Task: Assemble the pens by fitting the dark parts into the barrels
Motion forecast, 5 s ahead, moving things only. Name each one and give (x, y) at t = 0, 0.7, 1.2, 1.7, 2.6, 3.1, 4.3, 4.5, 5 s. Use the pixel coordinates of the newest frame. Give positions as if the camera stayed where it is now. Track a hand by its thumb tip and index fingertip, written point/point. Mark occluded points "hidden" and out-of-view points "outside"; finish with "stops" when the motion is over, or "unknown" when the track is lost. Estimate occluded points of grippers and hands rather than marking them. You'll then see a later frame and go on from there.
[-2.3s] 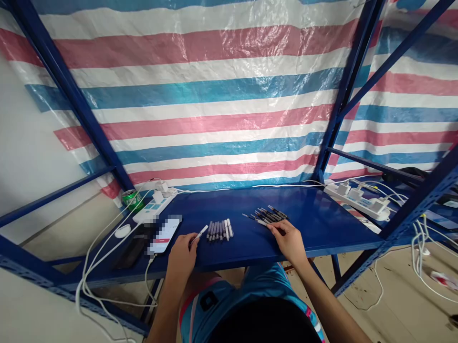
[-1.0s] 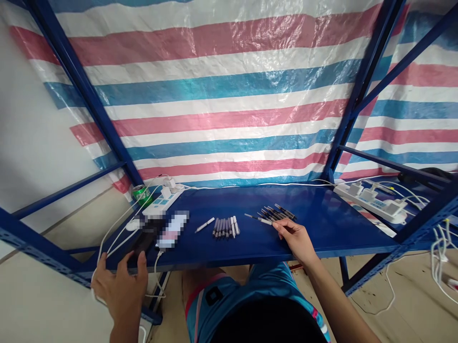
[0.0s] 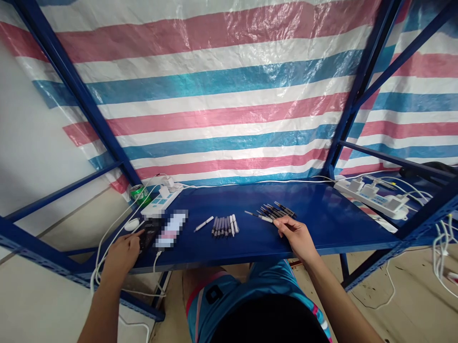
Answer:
white pen barrel: (204, 224) (204, 224) (206, 222) (226, 227) (227, 230) (235, 230) (235, 236) stops
dark pen tip with refill: (266, 218) (265, 219) (265, 219) (262, 226) (257, 231) (252, 226) (252, 234) stops
left hand: (137, 237)/(143, 233) (192, 231)/(194, 226) (207, 226)/(208, 219) (223, 231)/(226, 226) (223, 234)/(228, 228) (233, 231)/(237, 227) (235, 236)/(238, 232) stops
right hand: (277, 223)/(275, 227) (276, 223)/(275, 227) (276, 224)/(275, 228) (272, 228)/(270, 230) (268, 232)/(266, 233) (263, 228)/(259, 226) (256, 234)/(257, 239) (256, 231)/(256, 240) (255, 237)/(253, 232)

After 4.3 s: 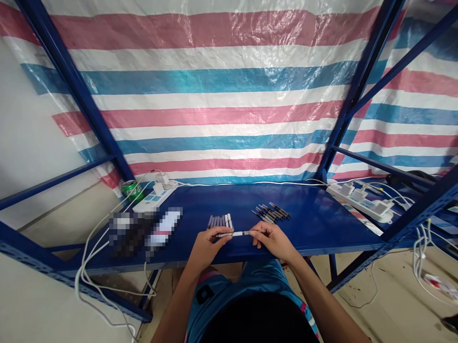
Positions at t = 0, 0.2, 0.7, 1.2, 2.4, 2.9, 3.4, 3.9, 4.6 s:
white pen barrel: (230, 234) (229, 234) (229, 234) (230, 235) (209, 210) (212, 202) (209, 205) stops
dark pen tip with refill: (248, 232) (247, 233) (248, 232) (248, 234) (220, 203) (215, 195) stops
white pen barrel: (230, 221) (230, 221) (230, 221) (230, 221) (230, 221) (230, 221) (238, 221) (241, 239) (234, 239)
dark pen tip with refill: hidden hidden hidden hidden hidden hidden (267, 220) (263, 228) (260, 230)
left hand: (230, 235)/(233, 231) (230, 235)/(232, 231) (230, 236)/(231, 231) (230, 237)/(232, 232) (211, 209)/(210, 209) (215, 203)/(215, 203) (239, 228)/(241, 227) (234, 244)/(240, 238) (229, 243)/(233, 239)
right hand: (252, 233)/(252, 238) (251, 230)/(251, 239) (250, 236)/(248, 231) (255, 230)/(252, 242) (256, 229)/(256, 235) (256, 230)/(256, 237) (271, 223)/(270, 221) (270, 227)/(267, 226) (268, 230)/(263, 230)

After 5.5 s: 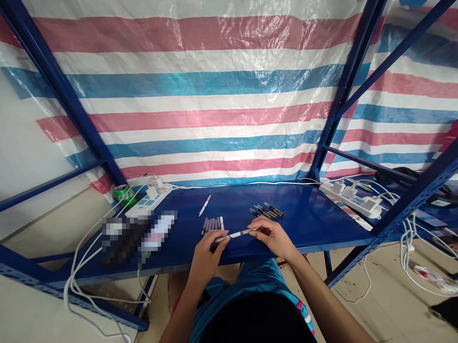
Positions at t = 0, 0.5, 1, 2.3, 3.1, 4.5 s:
white pen barrel: (228, 237) (230, 233) (231, 234) (221, 228) (215, 226) (205, 205)
dark pen tip with refill: (246, 232) (247, 230) (248, 234) (238, 227) (230, 226) (210, 197)
left hand: (227, 239)/(229, 233) (228, 234)/(229, 232) (229, 235)/(229, 233) (216, 228)/(210, 219) (204, 223)/(201, 215) (205, 210)/(205, 209)
right hand: (252, 234)/(249, 230) (253, 227)/(250, 224) (255, 224)/(251, 236) (254, 224)/(245, 235) (256, 223)/(248, 231) (254, 226)/(249, 231)

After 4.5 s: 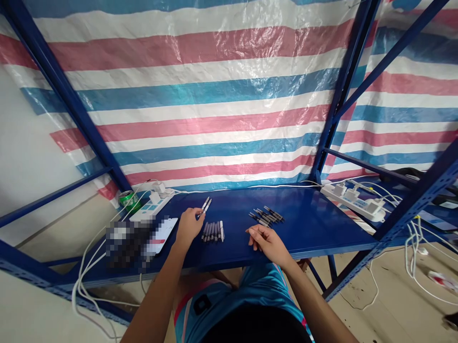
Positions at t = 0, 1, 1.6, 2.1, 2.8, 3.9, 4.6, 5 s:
white pen barrel: (222, 231) (231, 241) (229, 244) (227, 238) (227, 238) (226, 238) (194, 205) (202, 203)
dark pen tip with refill: hidden (259, 227) (254, 240) (245, 233) (245, 235) (243, 239) (202, 197) (207, 197)
left hand: (205, 214)/(205, 213) (225, 243)/(230, 240) (222, 246)/(227, 242) (222, 241)/(224, 238) (222, 240)/(224, 238) (221, 240)/(223, 235) (194, 207)/(192, 208) (205, 208)/(200, 202)
right hand: (251, 230)/(247, 235) (265, 228)/(264, 228) (260, 240)/(259, 239) (251, 235)/(250, 232) (249, 237)/(247, 237) (247, 241)/(248, 246) (247, 243)/(244, 238) (248, 241)/(246, 238)

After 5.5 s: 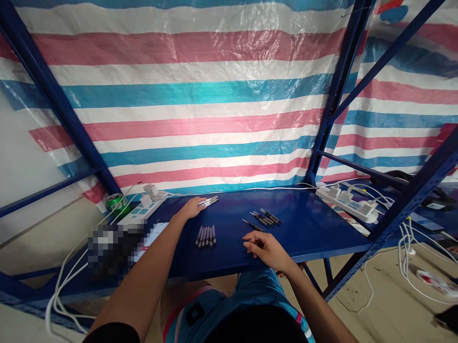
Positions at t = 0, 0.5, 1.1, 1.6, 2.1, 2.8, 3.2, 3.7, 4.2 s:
grey-purple pen barrel: (199, 235) (199, 235) (199, 235) (199, 235) (199, 235) (199, 235) (199, 235) (196, 232) (231, 244)
left hand: (207, 207)/(208, 201) (209, 206)/(209, 203) (209, 203)/(211, 200) (183, 228)/(182, 225) (137, 241)/(122, 234) (160, 245)/(155, 236) (197, 243)/(195, 236) (192, 236)/(193, 233) (222, 249)/(228, 245)
right hand: (246, 244)/(243, 243) (245, 243)/(243, 242) (244, 242)/(242, 242) (259, 224)/(256, 221) (260, 223)/(259, 225) (257, 230)/(254, 228) (259, 230)/(254, 230) (258, 229)/(255, 229) (263, 235)/(259, 234)

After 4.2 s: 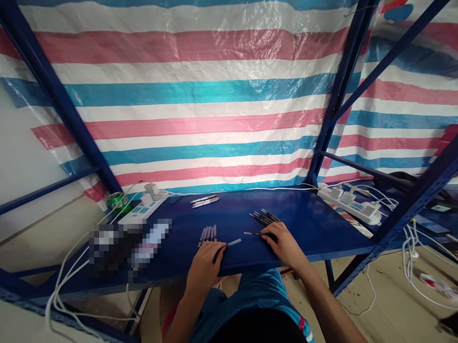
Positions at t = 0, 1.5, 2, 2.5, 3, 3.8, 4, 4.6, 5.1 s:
grey-purple pen barrel: (232, 244) (228, 236) (227, 238) (226, 237) (220, 225) (201, 213) stops
dark pen tip with refill: (258, 234) (245, 236) (245, 236) (245, 237) (236, 223) (213, 210) stops
grey-purple pen barrel: (215, 232) (215, 232) (215, 232) (215, 232) (215, 232) (215, 232) (215, 232) (233, 251) (234, 250)
dark pen tip with refill: hidden hidden hidden hidden hidden (260, 220) (262, 221) (262, 223) (257, 247)
left hand: (223, 249)/(228, 245) (221, 238)/(224, 235) (219, 239)/(222, 236) (221, 240)/(220, 233) (219, 226)/(222, 225) (204, 242)/(202, 237) (203, 243)/(201, 243) (230, 254)/(235, 248) (227, 253)/(233, 250)
right hand: (264, 236)/(260, 235) (249, 229)/(244, 230) (246, 238)/(245, 240) (245, 242)/(243, 238) (250, 233)/(248, 221) (262, 224)/(259, 224) (268, 222)/(267, 222) (265, 225)/(264, 225) (263, 247)/(260, 246)

